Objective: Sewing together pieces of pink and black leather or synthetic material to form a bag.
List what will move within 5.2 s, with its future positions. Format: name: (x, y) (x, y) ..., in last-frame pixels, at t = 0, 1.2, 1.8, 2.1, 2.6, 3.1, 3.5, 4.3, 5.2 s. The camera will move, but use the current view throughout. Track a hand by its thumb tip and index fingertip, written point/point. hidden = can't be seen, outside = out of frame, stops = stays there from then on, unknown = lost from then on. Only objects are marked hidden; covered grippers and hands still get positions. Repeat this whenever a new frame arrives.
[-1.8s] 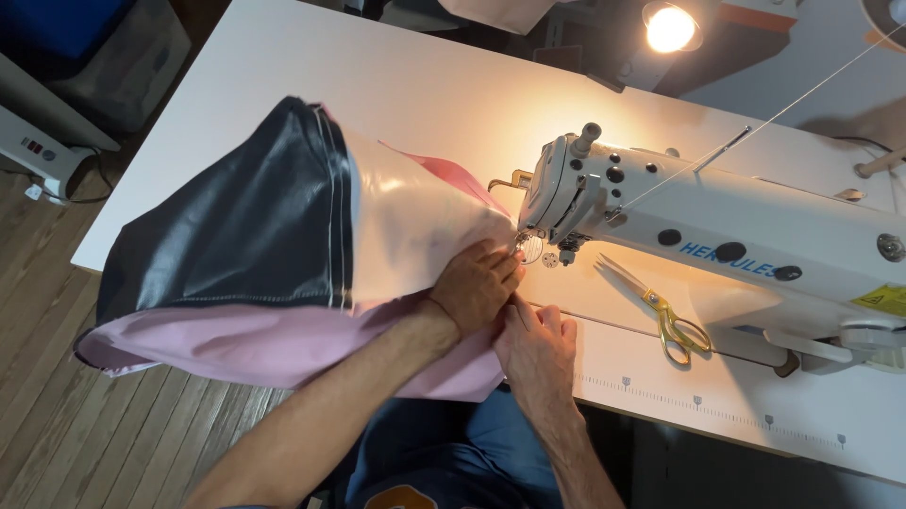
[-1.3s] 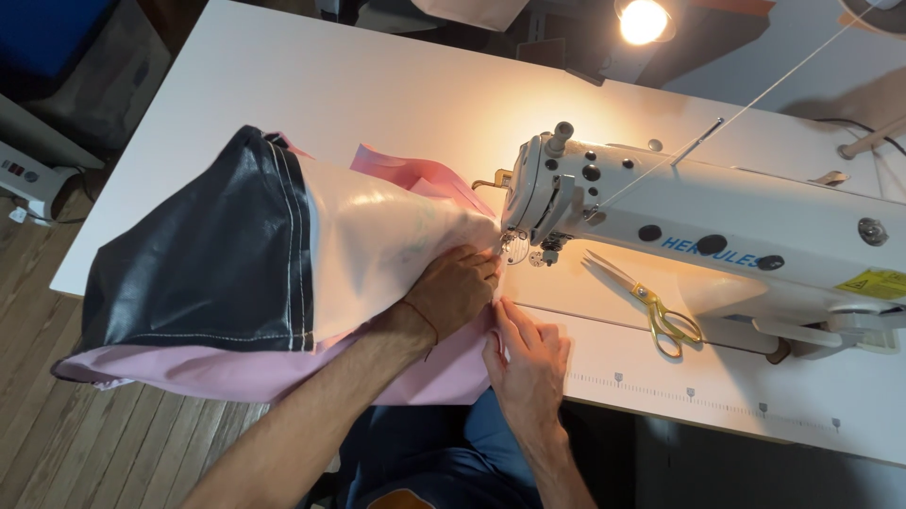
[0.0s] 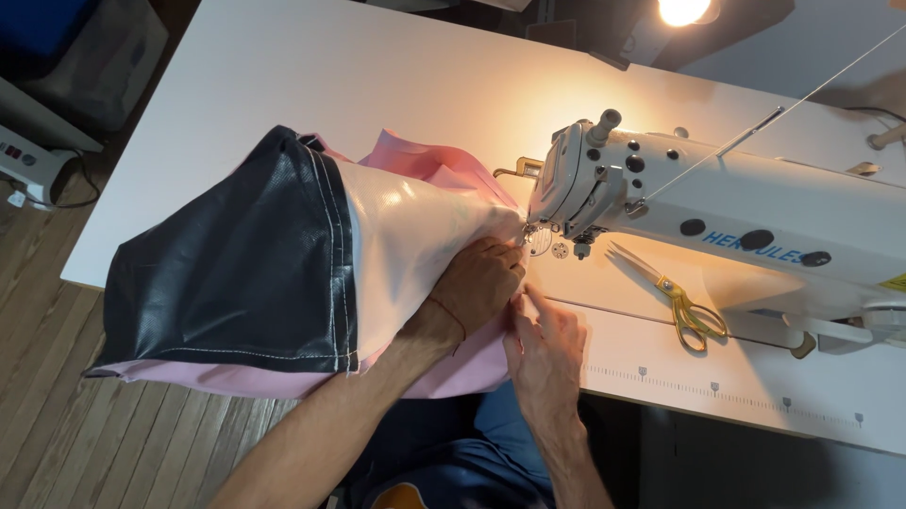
pink, black and white leather bag: (319, 264) (316, 261) (321, 251) (313, 251) (314, 250) (318, 253) (321, 250) (330, 236) (365, 253)
left hand: (514, 276)/(520, 260) (512, 288)/(520, 267) (509, 280)/(513, 262) (511, 281)/(509, 264) (513, 276)/(510, 264) (514, 262)/(514, 252) (514, 258)/(515, 253) (514, 258)/(516, 246) (246, 361)/(181, 284)
right hand: (510, 335)/(517, 298) (522, 348)/(523, 311) (519, 336)/(524, 306) (519, 332)/(522, 301) (522, 331)/(523, 300) (524, 326)/(524, 301) (522, 321)/(524, 280) (524, 313)/(527, 272) (520, 374)/(537, 326)

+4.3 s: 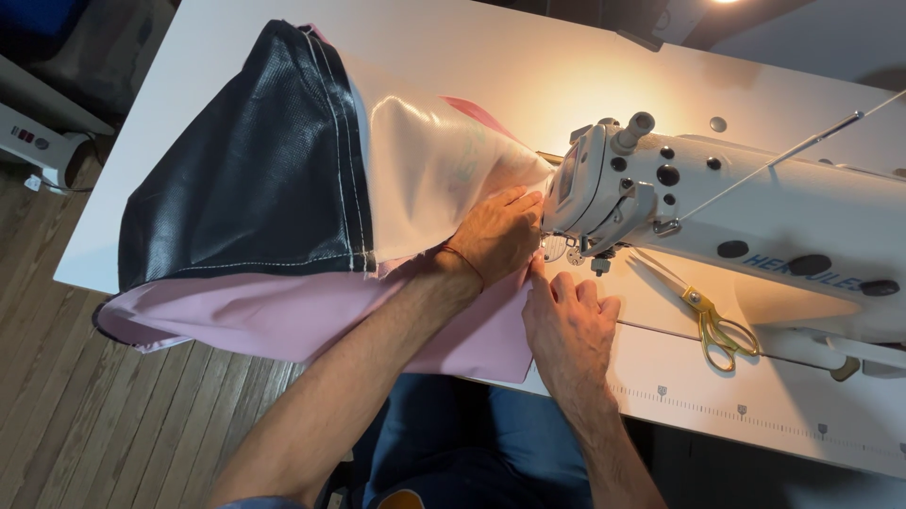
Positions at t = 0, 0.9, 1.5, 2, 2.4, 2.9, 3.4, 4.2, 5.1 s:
pink, black and white leather bag: (337, 212) (372, 230) (377, 285) (342, 288) (337, 275) (342, 275) (341, 267) (341, 262) (354, 276)
left hand: (526, 240)/(529, 228) (251, 335)/(186, 255) (152, 368)/(77, 343) (319, 392)/(315, 380) (524, 270)/(543, 242) (519, 267)/(531, 247) (523, 258)/(529, 230) (531, 250)/(537, 225) (532, 247)/(536, 218)
right hand: (534, 298)/(539, 255) (527, 360)/(547, 311) (507, 409)/(533, 351) (530, 318)/(537, 282) (517, 318)/(530, 281) (518, 313)/(527, 282) (515, 323)/(531, 292) (523, 319)/(536, 287) (529, 316)/(541, 279)

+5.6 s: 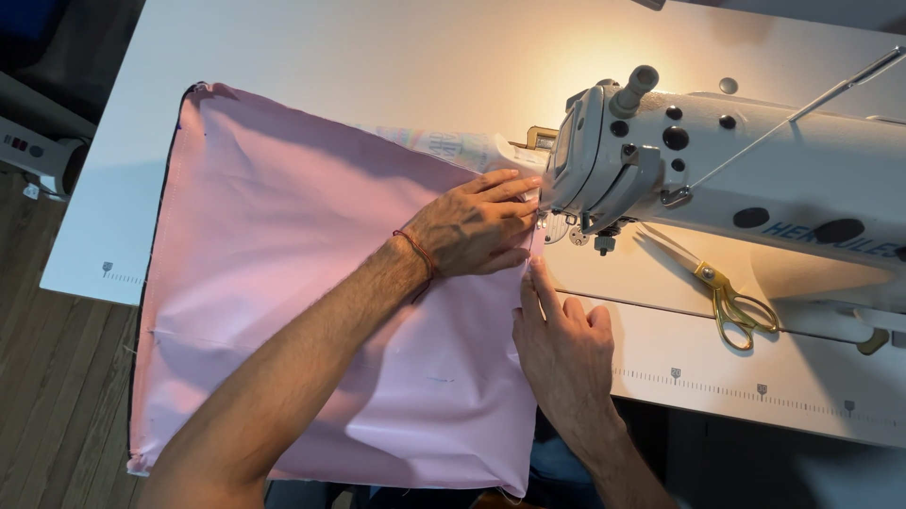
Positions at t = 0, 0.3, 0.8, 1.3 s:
left hand: (527, 247)/(528, 212) (527, 248)/(529, 207) (525, 253)/(526, 200) (529, 244)/(530, 191)
right hand: (527, 316)/(536, 270) (526, 310)/(535, 263) (516, 301)/(531, 257) (515, 296)/(532, 248)

